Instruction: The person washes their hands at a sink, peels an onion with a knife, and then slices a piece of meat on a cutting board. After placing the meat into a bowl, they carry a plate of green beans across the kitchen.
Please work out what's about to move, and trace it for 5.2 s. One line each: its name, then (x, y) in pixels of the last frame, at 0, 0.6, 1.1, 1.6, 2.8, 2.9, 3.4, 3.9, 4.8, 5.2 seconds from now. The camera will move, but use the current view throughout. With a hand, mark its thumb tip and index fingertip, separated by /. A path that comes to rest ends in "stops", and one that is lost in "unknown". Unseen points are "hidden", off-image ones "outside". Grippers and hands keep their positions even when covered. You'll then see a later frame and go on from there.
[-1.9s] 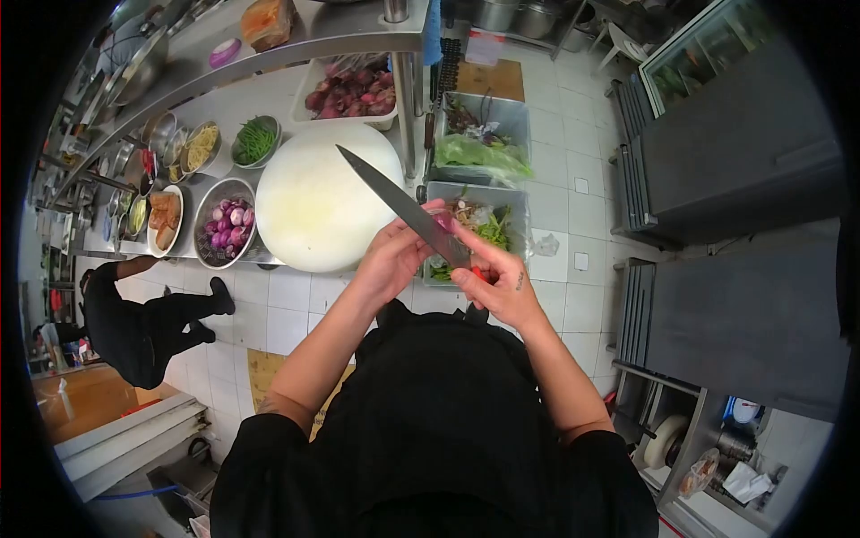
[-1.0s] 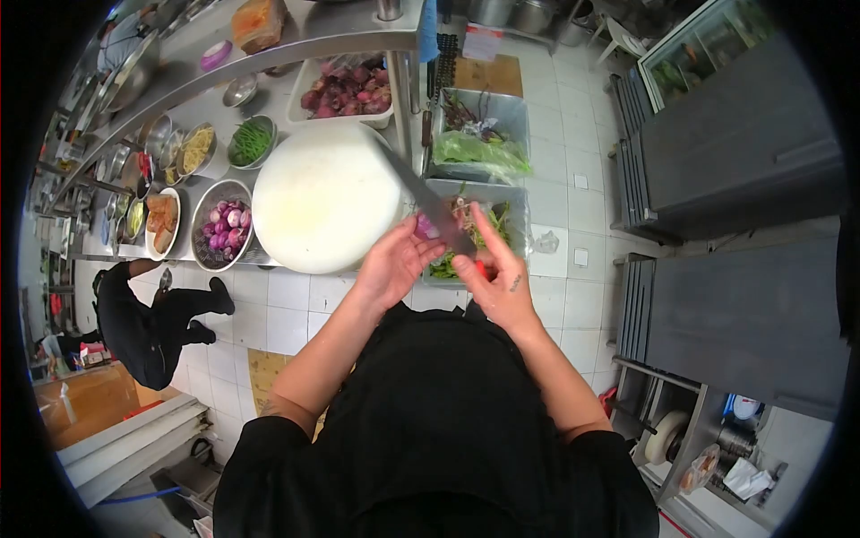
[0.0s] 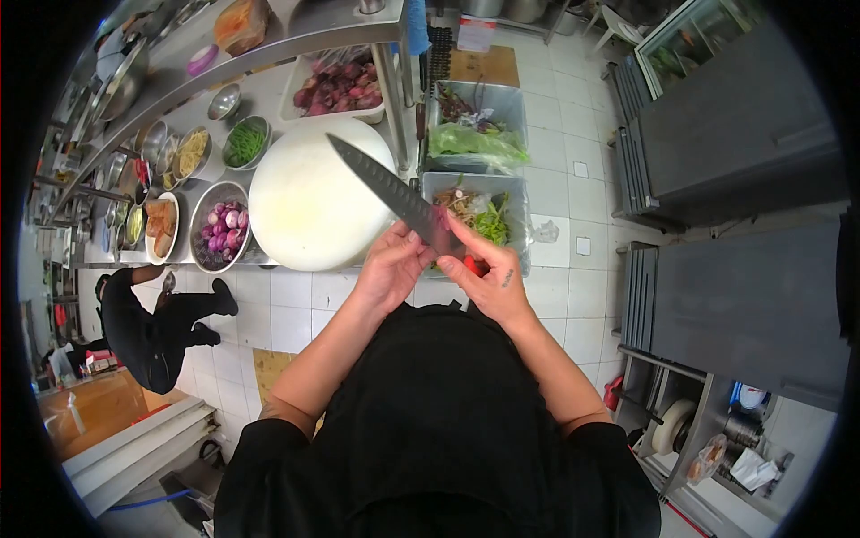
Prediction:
red-handled chef's knife: (406, 202) (425, 189) (489, 177) (396, 204) (459, 192) (464, 194) (479, 183) (425, 200) (470, 222) (460, 204)
small red onion: (438, 221) (435, 222) (432, 217) (434, 208) (446, 214) (446, 212) (439, 200) (453, 205) (449, 216) (443, 203)
left hand: (414, 232)/(429, 213) (415, 217)/(437, 196) (409, 211)/(435, 198) (419, 219)/(430, 199) (434, 204)/(451, 193) (433, 201)/(450, 191) (418, 192)/(440, 190) (437, 201)/(455, 200) (432, 205)/(451, 207) (426, 196)/(445, 195)
right hand: (440, 264)/(452, 211) (457, 258)/(461, 208) (488, 215)/(491, 192) (436, 257)/(453, 198) (481, 229)/(465, 214) (486, 226)/(470, 213) (488, 208)/(489, 189) (455, 248)/(466, 202) (475, 226)/(476, 202) (476, 234)/(490, 190)

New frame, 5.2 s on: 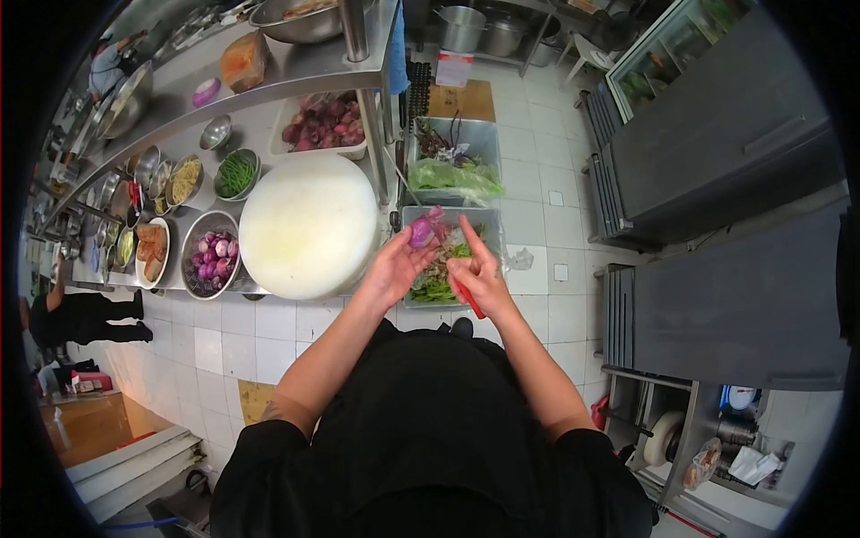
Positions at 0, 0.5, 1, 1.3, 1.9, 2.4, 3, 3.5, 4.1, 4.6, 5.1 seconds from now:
red-handled chef's knife: (435, 234) (467, 218) (464, 236) (462, 246) (462, 233) (459, 249) (422, 227) (414, 244) (469, 236) (400, 260) (401, 264)
small red onion: (421, 234) (422, 243) (332, 228) (200, 250) hidden hidden hidden hidden hidden hidden hidden
left hand: (405, 227)/(423, 226) (406, 235)/(424, 225) (308, 221)/(336, 212) (202, 238)/(187, 244) (313, 180)/(316, 172) (305, 128)/(302, 125) (406, 240)/(426, 241) (413, 239)/(431, 242) (403, 247)/(426, 238) (406, 260)/(417, 248) (406, 264)/(410, 255)
right hand: (450, 260)/(463, 221) (475, 238)/(457, 235) (475, 247)/(466, 243) (475, 249)/(471, 277) (470, 252)/(470, 269) (460, 274)/(458, 286) (468, 254)/(471, 237) (456, 275)/(462, 264) (485, 275)/(491, 272) (451, 288)/(455, 273) (449, 290)/(452, 276)

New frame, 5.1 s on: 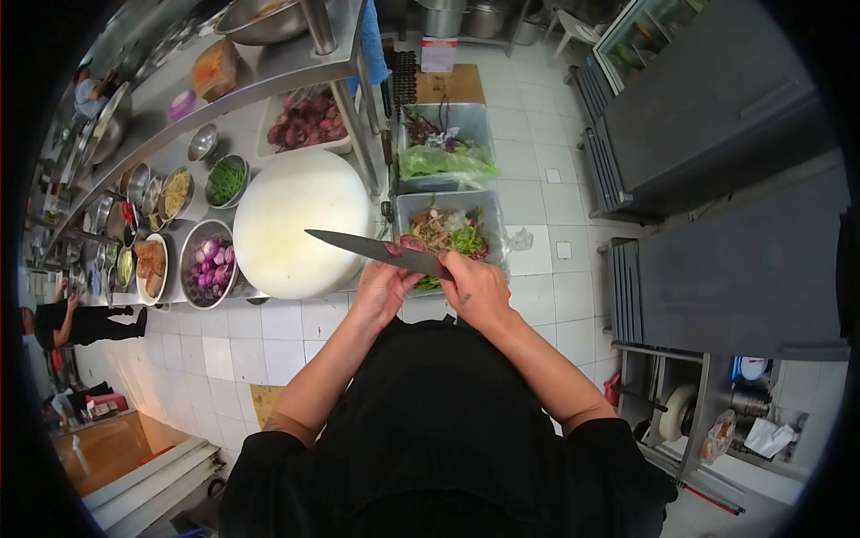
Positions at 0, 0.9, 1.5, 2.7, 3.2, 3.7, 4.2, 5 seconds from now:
red-handled chef's knife: (392, 254) (443, 237) (458, 224) (404, 230) (385, 247) (385, 242) (435, 223) (403, 227)
left hand: (399, 254)/(403, 244) (401, 254)/(411, 246) (394, 248)/(408, 237) (380, 223)/(408, 217) (393, 249)/(411, 234) (388, 253)/(408, 238) (388, 240)/(409, 226) (396, 250)/(413, 225)
right hand: (444, 277)/(446, 262) (476, 278)/(482, 268) (461, 258)/(473, 232) (435, 275)/(439, 228) (422, 291)/(431, 235) (418, 290)/(423, 241) (447, 256)/(456, 218) (426, 275)/(427, 237)

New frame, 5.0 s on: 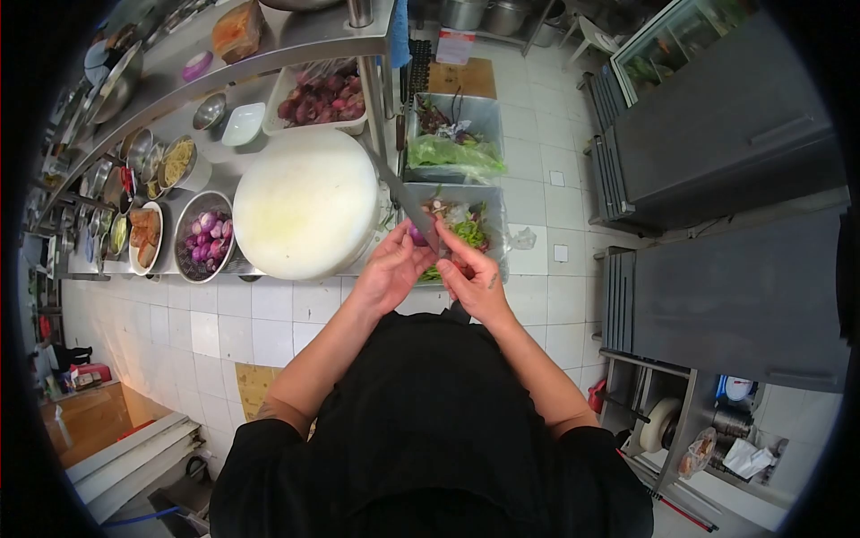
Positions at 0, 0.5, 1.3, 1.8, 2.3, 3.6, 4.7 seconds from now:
red-handled chef's knife: (417, 215) (445, 216) (385, 224) (445, 224) (388, 226) (458, 207) (434, 221)
right hand: (436, 266)/(440, 227) (452, 243)/(462, 206) (426, 264)/(437, 210) (445, 243)/(449, 212) (424, 270)/(431, 222) (459, 237)/(462, 217) (450, 250)/(459, 212)

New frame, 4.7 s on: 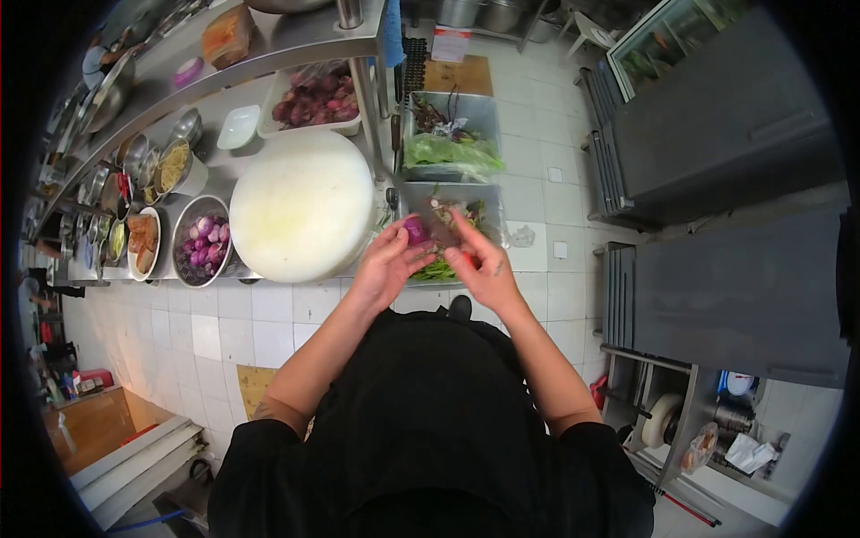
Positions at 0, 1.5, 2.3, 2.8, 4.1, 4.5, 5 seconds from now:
red-handled chef's knife: (430, 222) (438, 218) (455, 220) (403, 221) (446, 221) (405, 223) (454, 228)
right hand: (447, 251)/(455, 213) (446, 253)/(448, 222) (457, 245)/(462, 224) (435, 270)/(443, 225) (455, 247)/(454, 223) (438, 269)/(448, 223) (459, 241)/(458, 218)

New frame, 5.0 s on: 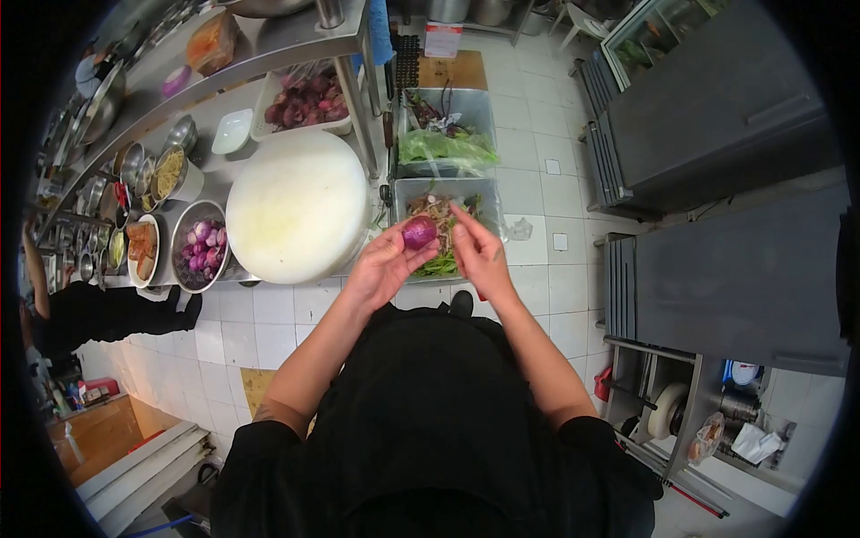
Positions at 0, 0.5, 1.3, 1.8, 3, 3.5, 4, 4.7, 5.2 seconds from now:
red-handled chef's knife: (446, 222) (385, 231) (410, 219) (397, 233) (440, 224) (393, 233) (451, 217) (397, 220) (455, 202)
right hand: (451, 235)/(450, 212) (428, 272)/(433, 219) (445, 259)/(450, 224) (438, 271)/(436, 231) (453, 251)/(457, 221) (435, 275)/(436, 234) (461, 244)/(461, 219) (428, 268)/(442, 219) (467, 230)/(469, 207)

